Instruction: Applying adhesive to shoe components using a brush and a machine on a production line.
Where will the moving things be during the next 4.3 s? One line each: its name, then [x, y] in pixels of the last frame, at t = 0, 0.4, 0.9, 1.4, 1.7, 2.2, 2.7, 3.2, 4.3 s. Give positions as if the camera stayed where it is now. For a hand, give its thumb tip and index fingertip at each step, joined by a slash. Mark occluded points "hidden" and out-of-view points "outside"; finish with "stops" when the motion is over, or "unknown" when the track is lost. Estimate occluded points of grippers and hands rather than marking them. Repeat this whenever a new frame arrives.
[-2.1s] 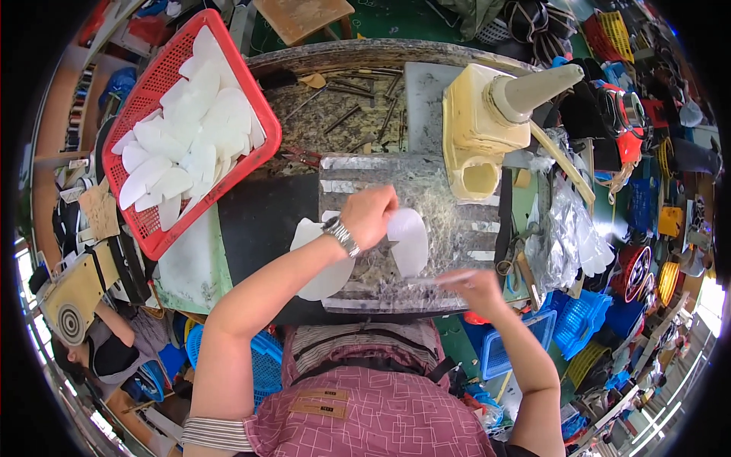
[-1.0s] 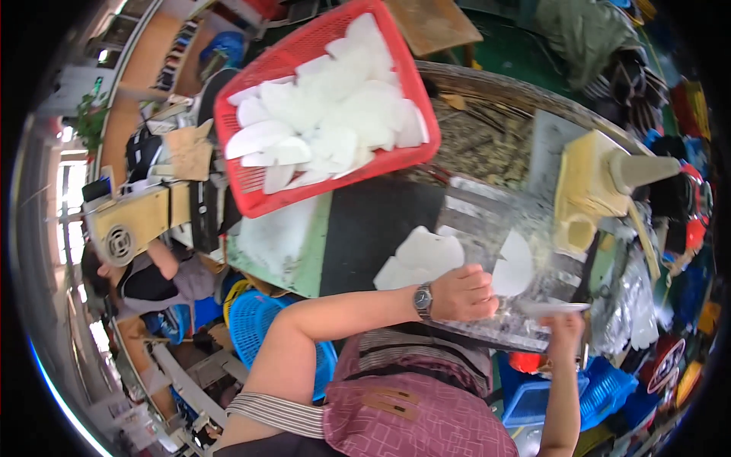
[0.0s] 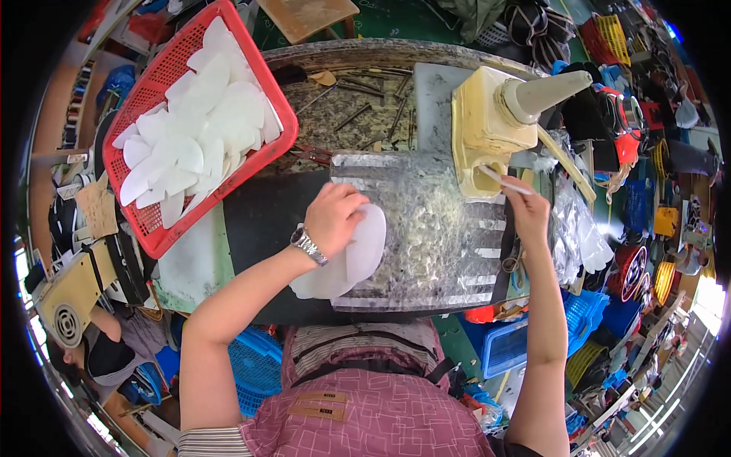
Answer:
glue brush: [503, 181] [460, 223] [438, 252] [450, 224] [460, 205] [512, 216] [505, 210] [398, 276] [441, 285]
white notched half-moon shoe piece: [365, 243] [404, 239] [404, 239] [416, 229] [419, 231] [181, 106] hidden hidden hidden
white notched half-moon shoe piece: hidden [351, 242] [351, 242] [351, 242] [351, 242] [351, 242] [357, 249] [369, 250] [422, 239]
left hand: [361, 214]/[362, 203] [391, 208]/[396, 201] [387, 203]/[393, 200] [393, 281]/[397, 277] [394, 282]/[399, 277] [232, 165]/[215, 151] [354, 221]/[362, 209] [366, 210]/[366, 210] [387, 290]/[394, 284]
right hand: [517, 188]/[513, 184] [471, 224]/[465, 218] [442, 269]/[435, 261] [448, 227]/[445, 221] [459, 234]/[454, 228] [524, 227]/[519, 224] [522, 212]/[515, 211] [405, 274]/[395, 265] [456, 284]/[451, 280]

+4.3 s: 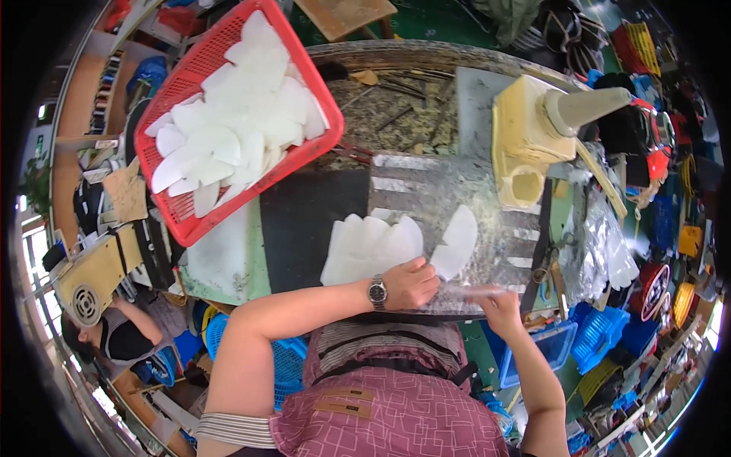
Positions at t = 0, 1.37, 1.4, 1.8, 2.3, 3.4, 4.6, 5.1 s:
glue brush: [471, 290] [396, 313] [410, 310] [473, 242] [507, 279] [511, 232] [482, 234] [541, 256]
white notched half-moon shoe piece: [402, 243] [405, 252] [419, 242] [448, 243] [452, 235] hidden hidden hidden
white notched half-moon shoe piece: hidden hidden hidden [392, 246] [392, 246] [395, 257] [452, 240] [435, 240]
left hand: [418, 293]/[425, 286] [398, 216]/[400, 212] [405, 215]/[407, 211] [426, 294]/[431, 287] [425, 278]/[433, 273] [397, 220]/[395, 215] [425, 288]/[429, 285] [390, 267]/[390, 261]
right hand: [486, 290]/[481, 286] [429, 311]/[419, 305] [436, 311]/[428, 306] [478, 246]/[473, 241] [513, 283]/[507, 283] [520, 241]/[513, 239] [473, 251]/[470, 244] [544, 266]/[540, 262]

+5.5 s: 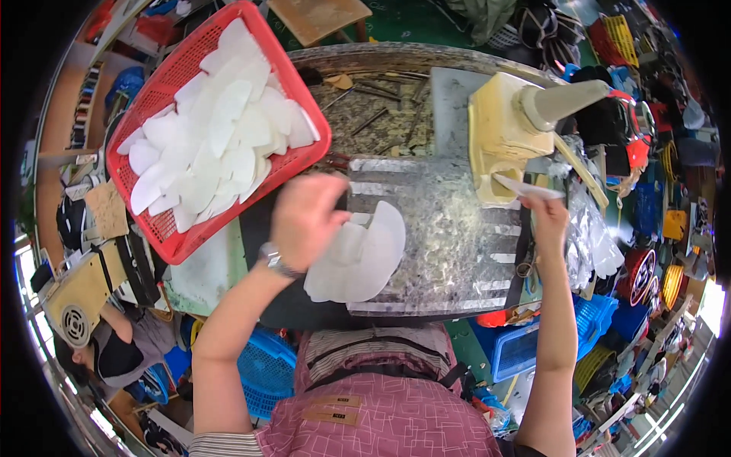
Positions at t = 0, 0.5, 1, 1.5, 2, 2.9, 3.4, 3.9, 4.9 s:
glue brush: [525, 189] [421, 223] [455, 284] [449, 239] [453, 288] [398, 280] [379, 318] [380, 296] [457, 218]
white notched half-moon shoe piece: [385, 240] [383, 251] [417, 210] [426, 238] [428, 232] [300, 131] stops
white notched half-moon shoe piece: hidden hidden [374, 250] [374, 250] [374, 250] [375, 262] [373, 262] [373, 253] [422, 247]
left hand: [339, 214]/[333, 184] [379, 210]/[379, 207] [385, 206]/[386, 201] [407, 294]/[417, 286] [408, 280]/[416, 274] [376, 225]/[378, 220] [374, 220]/[378, 215] [369, 219]/[367, 212] [409, 308]/[422, 303]
right hand: [538, 194]/[532, 193] [422, 249]/[415, 240] [463, 287]/[454, 285] [464, 227]/[459, 223] [473, 282]/[468, 282] [424, 273]/[417, 267] [405, 315]/[394, 311] [398, 307]/[390, 297] [450, 244]/[444, 236]

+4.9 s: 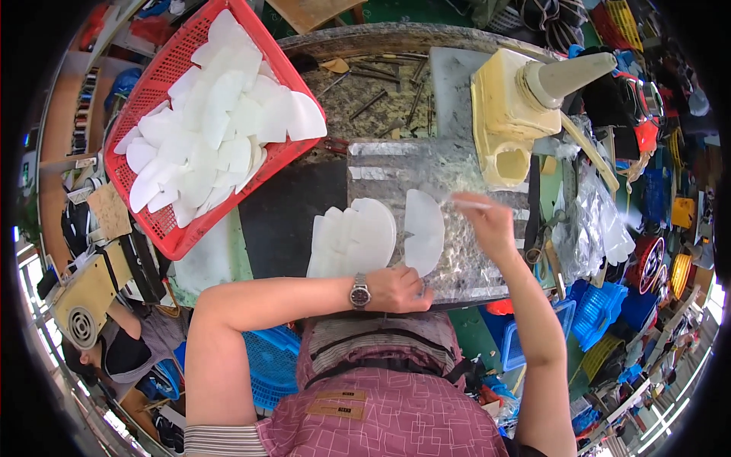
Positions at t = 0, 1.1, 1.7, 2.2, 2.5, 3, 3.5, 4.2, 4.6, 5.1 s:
glue brush: [459, 201] [548, 176] [424, 237] [507, 225] [435, 257] [537, 222] [547, 178] [387, 285] [380, 290] [519, 227]
white notched half-moon shoe piece: [375, 232] [375, 232] [372, 243] [425, 225] [429, 220] [305, 167] hidden hidden hidden hidden
white notched half-moon shoe piece: hidden hidden hidden [350, 236] [350, 236] [350, 236] [350, 236] [357, 245] [354, 243] [409, 214]
left hand: [412, 296]/[424, 291] [359, 220]/[361, 193] [358, 203]/[363, 199] [401, 276]/[410, 269] [406, 279]/[412, 274] [268, 248]/[269, 248] [360, 216]/[356, 190] [367, 212]/[366, 210] [343, 222]/[348, 219] [392, 272]/[398, 269]
right hand: [452, 229]/[446, 220] [553, 182]/[546, 184] [415, 254]/[407, 242] [503, 242]/[497, 239] [458, 242]/[450, 235] [545, 232]/[539, 227] [552, 181]/[544, 184] [409, 293]/[399, 285] [399, 300]/[387, 290] [511, 242]/[503, 242]

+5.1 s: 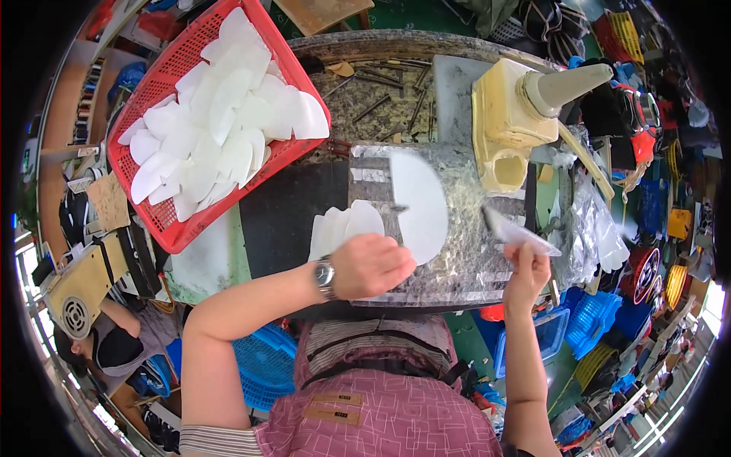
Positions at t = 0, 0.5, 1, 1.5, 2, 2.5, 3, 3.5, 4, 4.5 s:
glue brush: [520, 233] [453, 196] [531, 220] [543, 192] [382, 275] [506, 225] [466, 213] [537, 220] [554, 184] [413, 246]
white notched half-moon shoe piece: [420, 208] [415, 220] [220, 175] hidden hidden hidden hidden hidden hidden hidden
white notched half-moon shoe piece: [365, 219] [365, 219] [365, 219] [365, 219] [354, 240] [404, 215] [409, 226] [189, 159] hidden hidden
white notched half-moon shoe piece: hidden hidden hidden hidden hidden [355, 208] [355, 208] [355, 208] [366, 217] [399, 234]
left hand: [395, 270]/[401, 267] [400, 278]/[401, 275] [228, 243]/[230, 239] [364, 214]/[362, 188] [360, 203]/[367, 202] [390, 272]/[402, 260] [396, 288]/[401, 281] [204, 209]/[198, 207] [375, 200]/[372, 174] [389, 201]/[391, 201]
right hand: [512, 248]/[504, 248] [454, 212]/[450, 206] [541, 227]/[536, 222] [552, 194]/[546, 196] [398, 265]/[388, 253] [505, 240]/[500, 238] [455, 244]/[446, 238] [545, 231]/[541, 225] [561, 188]/[554, 188] [438, 242]/[428, 236]

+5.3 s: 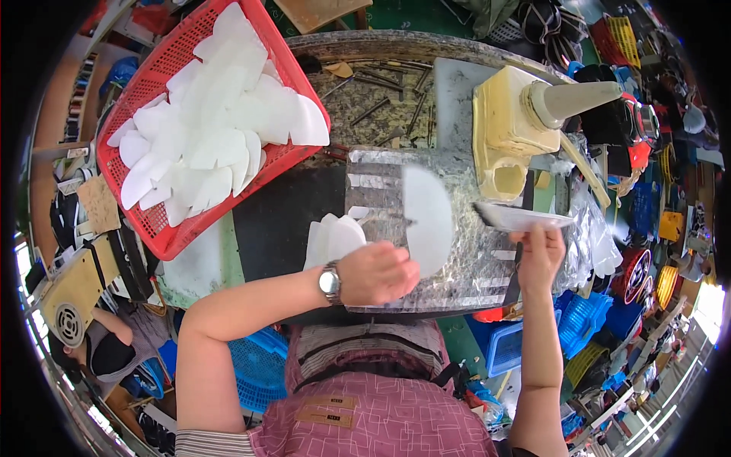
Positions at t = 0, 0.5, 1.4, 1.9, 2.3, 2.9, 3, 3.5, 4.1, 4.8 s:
glue brush: [521, 218] [466, 210] [542, 201] [394, 259] [416, 222] [523, 235] [537, 202] [447, 248] [529, 235] [489, 232]
white notched half-moon shoe piece: [347, 236] [347, 236] [349, 258] [391, 235] [386, 245] [433, 207] [438, 233] [425, 237] [277, 181] [280, 118]
white notched half-moon shoe piece: hidden hidden hidden hidden hidden hidden [391, 244] [391, 244] [391, 244] [379, 257]
left hand: [402, 278]/[408, 275] [394, 283]/[399, 278] [340, 238]/[344, 208] [380, 201]/[387, 199] [372, 204]/[378, 202] [392, 251]/[409, 239] [407, 286]/[424, 278] [410, 298]/[419, 292] [272, 241]/[276, 256] [392, 221]/[392, 212]
right hand: [523, 230]/[515, 227] [459, 250]/[452, 244] [556, 200]/[551, 200] [417, 258]/[409, 247] [410, 267]/[397, 256] [522, 248]/[517, 242] [540, 213]/[538, 206] [457, 251]/[453, 245] [543, 244]/[538, 237] [501, 235]/[495, 232]

